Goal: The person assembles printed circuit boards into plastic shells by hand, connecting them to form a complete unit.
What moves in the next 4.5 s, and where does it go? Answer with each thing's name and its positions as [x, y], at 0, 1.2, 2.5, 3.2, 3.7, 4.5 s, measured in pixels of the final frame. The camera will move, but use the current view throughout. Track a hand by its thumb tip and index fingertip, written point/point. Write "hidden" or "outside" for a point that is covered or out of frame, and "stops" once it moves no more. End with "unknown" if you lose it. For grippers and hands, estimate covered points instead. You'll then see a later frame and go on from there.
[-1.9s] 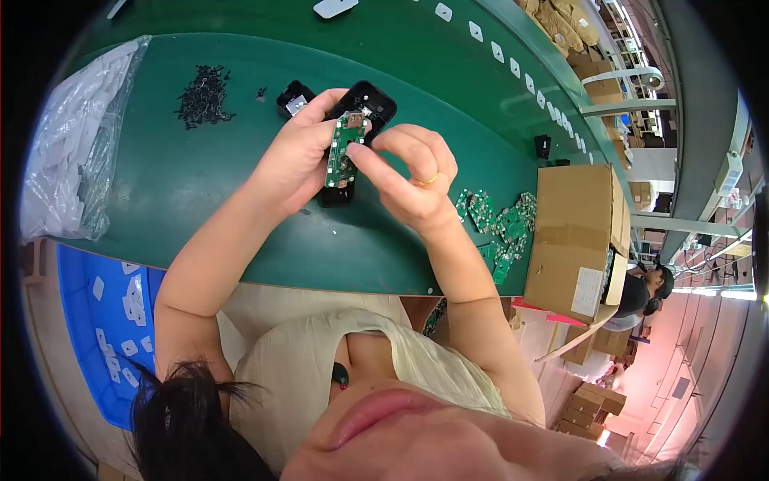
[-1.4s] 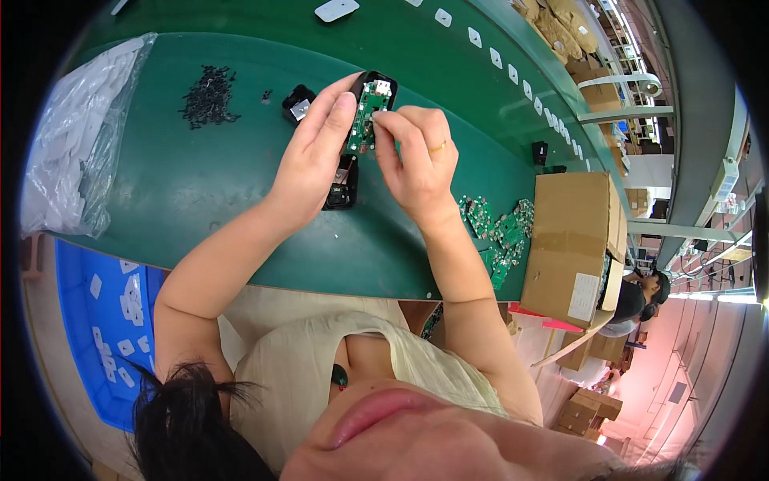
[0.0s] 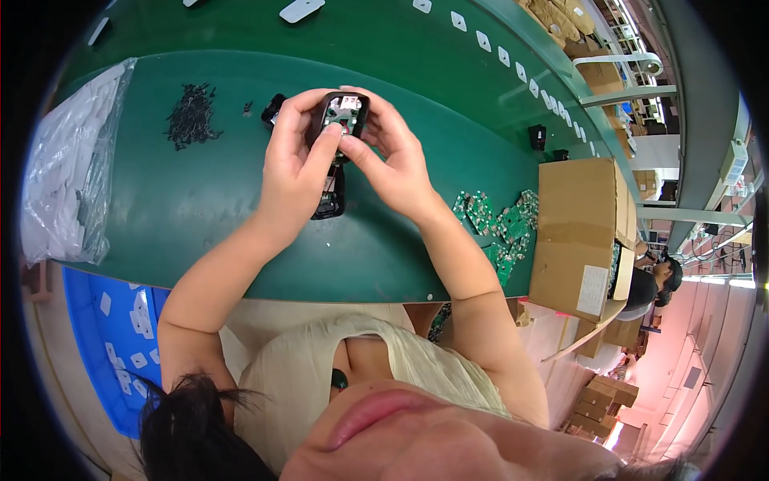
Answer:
black plastic shell: [340, 123] [387, 46] stops
green circuit board: [341, 123] [387, 44] stops
black plastic shell: [329, 194] [329, 194] [360, 189] [332, 141] [325, 143] [345, 152]
green circuit board: hidden hidden hidden hidden [470, 202] [386, 133]
left hand: [338, 127]/[338, 96] [279, 92]/[284, 62] [361, 131]/[376, 137] [337, 154]/[344, 133] [330, 136]/[341, 124] [353, 137]/[356, 128]
right hand: [339, 141]/[346, 89] [327, 174]/[337, 141] [389, 193]/[382, 190] [467, 183]/[473, 167] [464, 207]/[475, 196] [398, 140]/[398, 114]

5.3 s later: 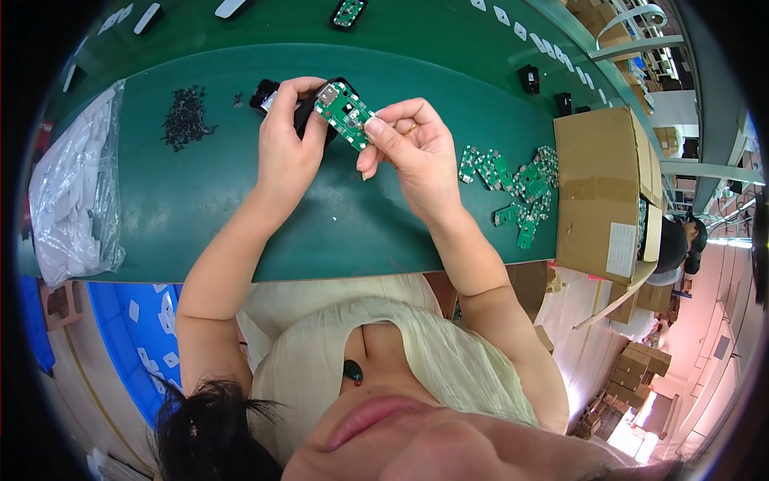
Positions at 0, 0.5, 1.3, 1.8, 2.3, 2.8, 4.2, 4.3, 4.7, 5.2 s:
black plastic shell: [315, 114] [331, 114] [333, 130] [323, 124] [324, 127] [328, 129] [328, 134] [326, 134] [327, 126] [331, 122]
green circuit board: [347, 115] [351, 105] [361, 125] [353, 116] [354, 119] [357, 112] [350, 118] [350, 118] [359, 120] [357, 126]
left hand: [324, 103]/[324, 86] [337, 106]/[337, 84] [356, 126]/[353, 108] [344, 119]/[335, 95] [346, 125]/[335, 104] [347, 129]/[341, 93] [347, 129]/[349, 94] [347, 125]/[341, 92] [349, 118]/[339, 91] [323, 105]/[329, 95]
right hand: [372, 120]/[380, 114] [370, 111]/[376, 108] [370, 116]/[377, 107] [380, 113]/[388, 105] [375, 129]/[381, 122] [366, 123]/[368, 121] [358, 128]/[370, 131] [363, 122]/[372, 125] [369, 112]/[377, 102] [377, 130]/[382, 111]

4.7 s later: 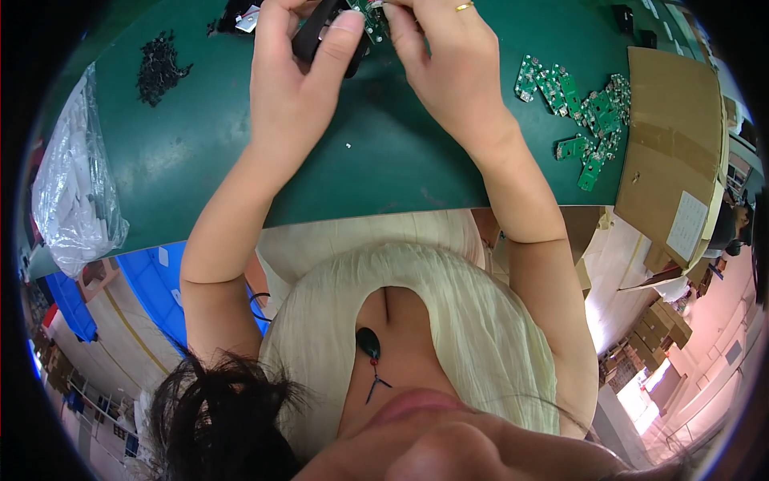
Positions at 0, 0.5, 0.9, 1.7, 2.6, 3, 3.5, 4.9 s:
black plastic shell: [324, 34] [338, 27] [334, 10] [350, 16] [355, 28] outside outside hidden
green circuit board: [370, 19] [373, 28] [332, 51] [359, 20] [355, 28] outside outside hidden
black plastic shell: outside outside outside outside outside outside outside [463, 13]
left hand: [356, 18]/outside [322, 9]/outside [326, 19]/[340, 2] [314, 5]/outside [348, 30]/outside outside outside [417, 22]/[423, 25]
right hand: [384, 8]/outside [399, 31]/[407, 6] [370, 53]/[353, 41] [382, 28]/[384, 16] [361, 46]/outside outside outside [511, 90]/[538, 67]

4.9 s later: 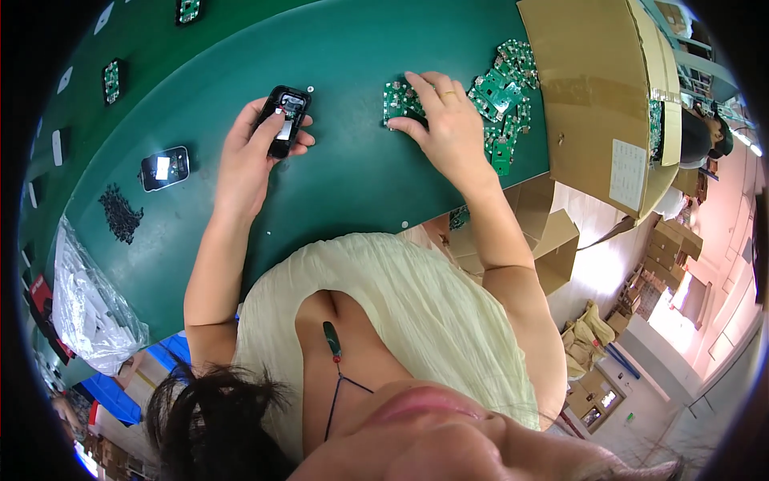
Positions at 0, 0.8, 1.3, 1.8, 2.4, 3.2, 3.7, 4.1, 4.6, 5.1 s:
black plastic shell: [282, 120] [271, 124] [270, 138] [269, 139] [271, 137] [274, 152] [281, 159] [276, 153] [266, 149] [252, 152]
green circuit board: [395, 105] [359, 107] [271, 139] [276, 133] [274, 133] [290, 136] [301, 145] [294, 142] [284, 147] [271, 143]
left hand: [279, 108]/[290, 101] [266, 109]/[276, 98] [267, 113]/[273, 98] [266, 115]/[275, 102] [269, 116]/[275, 103] [289, 123]/[289, 111] [301, 134]/[298, 124] [296, 129]/[291, 120] [281, 132]/[281, 118] [274, 132]/[268, 122]
right hand: [395, 115]/[412, 80] [376, 93]/[377, 88] [302, 135]/[305, 130] [305, 131]/[307, 126] [302, 130]/[305, 125] [316, 114]/[327, 79] [314, 108]/[316, 87] [307, 117]/[306, 102] [299, 129]/[292, 117] [306, 122]/[300, 124]

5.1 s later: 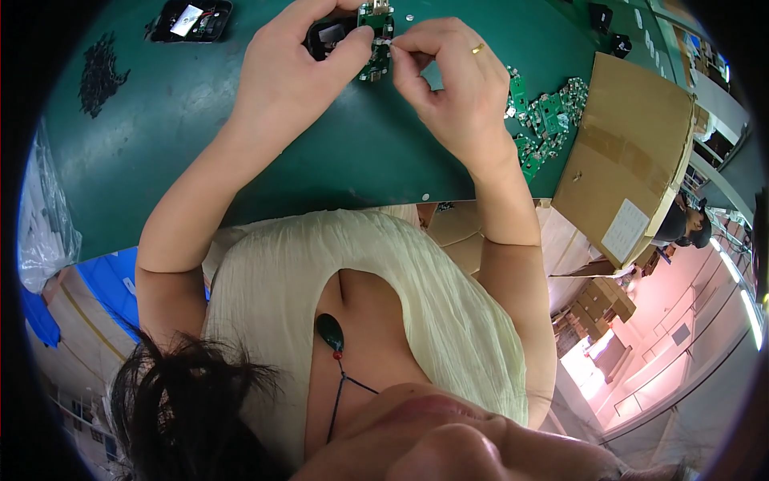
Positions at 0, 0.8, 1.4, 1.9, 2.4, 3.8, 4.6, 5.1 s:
black plastic shell: [334, 40] [332, 43] [338, 38] [352, 25] [360, 31] [368, 24] outside outside
green circuit board: [375, 41] [372, 41] [372, 27] [394, 15] [348, 64] [375, 24] outside outside
left hand: [364, 35]/[364, 21] [360, 34]/[362, 16] [362, 28]/[366, 8] outside [321, 51]/[338, 15] [362, 24]/outside outside [360, 7]/outside
right hand: [399, 45]/[406, 43] [397, 48]/[397, 42] [387, 39]/[389, 35] [391, 44]/outside [347, 77]/[367, 43] [383, 39]/[409, 13] [337, 16]/outside unknown

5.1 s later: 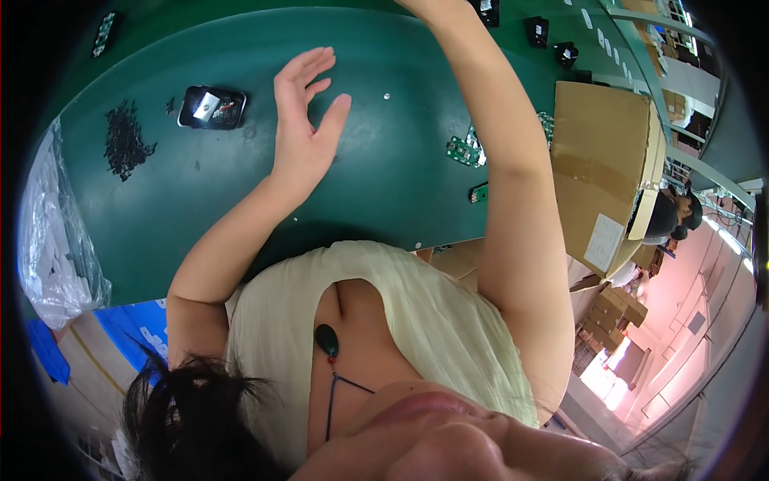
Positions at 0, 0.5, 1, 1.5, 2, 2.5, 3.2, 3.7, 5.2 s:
black plastic shell: [241, 22] outside outside outside outside outside outside outside hidden
green circuit board: [241, 21] outside outside outside outside outside outside outside hidden
black plastic shell: [487, 10] [482, 5] [368, 130] [364, 140] [364, 133] [348, 125] [340, 127] [338, 128] [353, 141]
green circuit board: hidden hidden hidden [466, 152] [469, 136] [396, 140] [387, 133] [378, 135] [378, 130]
left hand: [341, 94]/[315, 47] [339, 99]/[332, 60] [355, 102]/[368, 100] [361, 128]/[364, 134] [362, 115]/[369, 109] [341, 97]/[366, 95] [341, 97]/[352, 85] [341, 99]/[353, 86] [375, 135]/[370, 95]
right hand: outside outside [368, 150]/[359, 140] [448, 131]/[462, 113] [463, 141]/[473, 123] [413, 144]/[400, 127] [423, 141]/[416, 126] [414, 140]/[407, 125] [398, 124]/[405, 111]

